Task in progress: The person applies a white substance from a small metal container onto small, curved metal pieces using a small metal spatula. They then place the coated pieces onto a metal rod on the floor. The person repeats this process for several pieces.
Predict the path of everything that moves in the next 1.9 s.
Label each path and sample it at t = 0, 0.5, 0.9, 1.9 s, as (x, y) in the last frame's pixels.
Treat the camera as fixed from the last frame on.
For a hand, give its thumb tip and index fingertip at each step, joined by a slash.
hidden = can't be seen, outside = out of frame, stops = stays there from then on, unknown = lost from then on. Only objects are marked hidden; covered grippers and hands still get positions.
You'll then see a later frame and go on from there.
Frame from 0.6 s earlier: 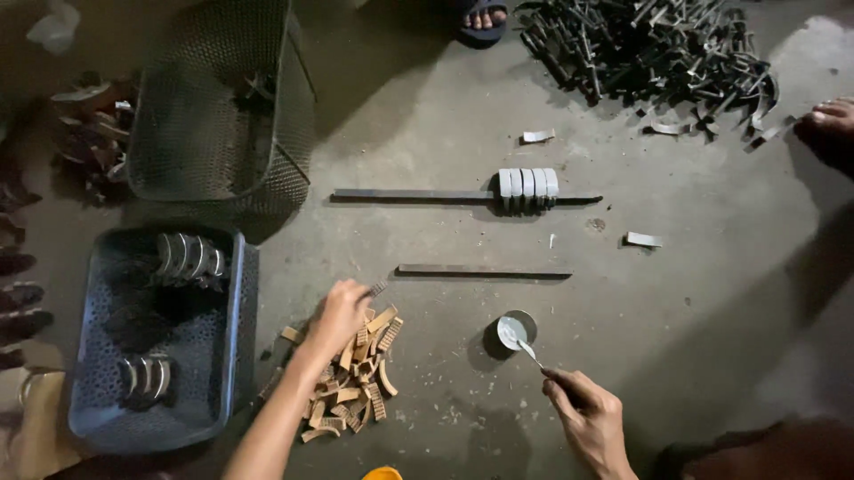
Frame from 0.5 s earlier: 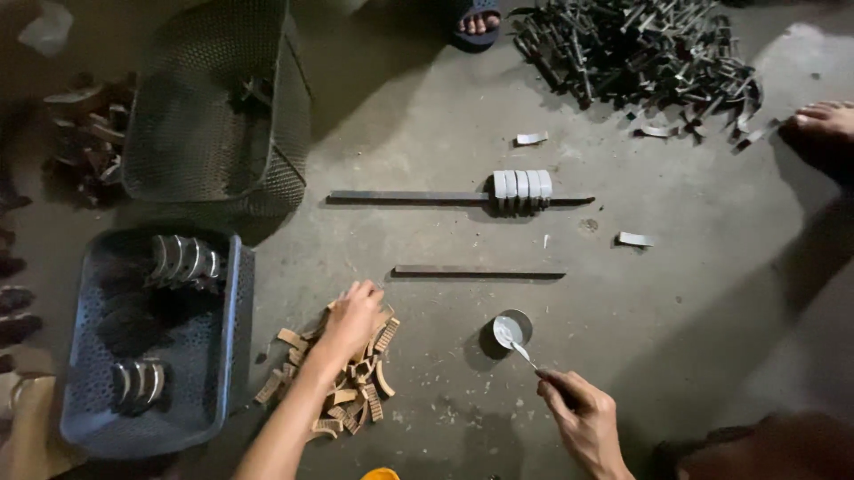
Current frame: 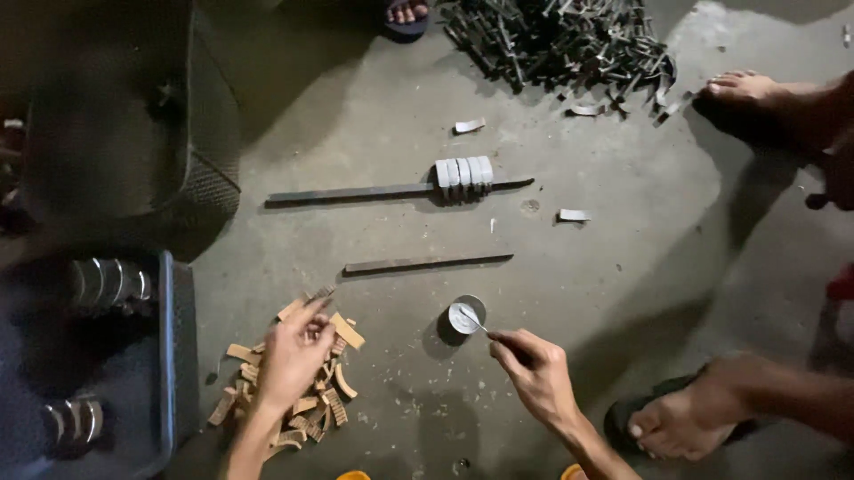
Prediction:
small metal spatula: (488, 333) (465, 320) (488, 315) (463, 308)
curved tan piece: (346, 331) (436, 300) (432, 305) (455, 356)
left hand: (332, 330)/(333, 301) (433, 330)/(421, 317) (432, 338)/(417, 330) (447, 346)/(453, 318)
right hand: (495, 348)/(490, 343) (473, 326)/(466, 344) (487, 327)/(483, 329) (467, 332)/(458, 315)

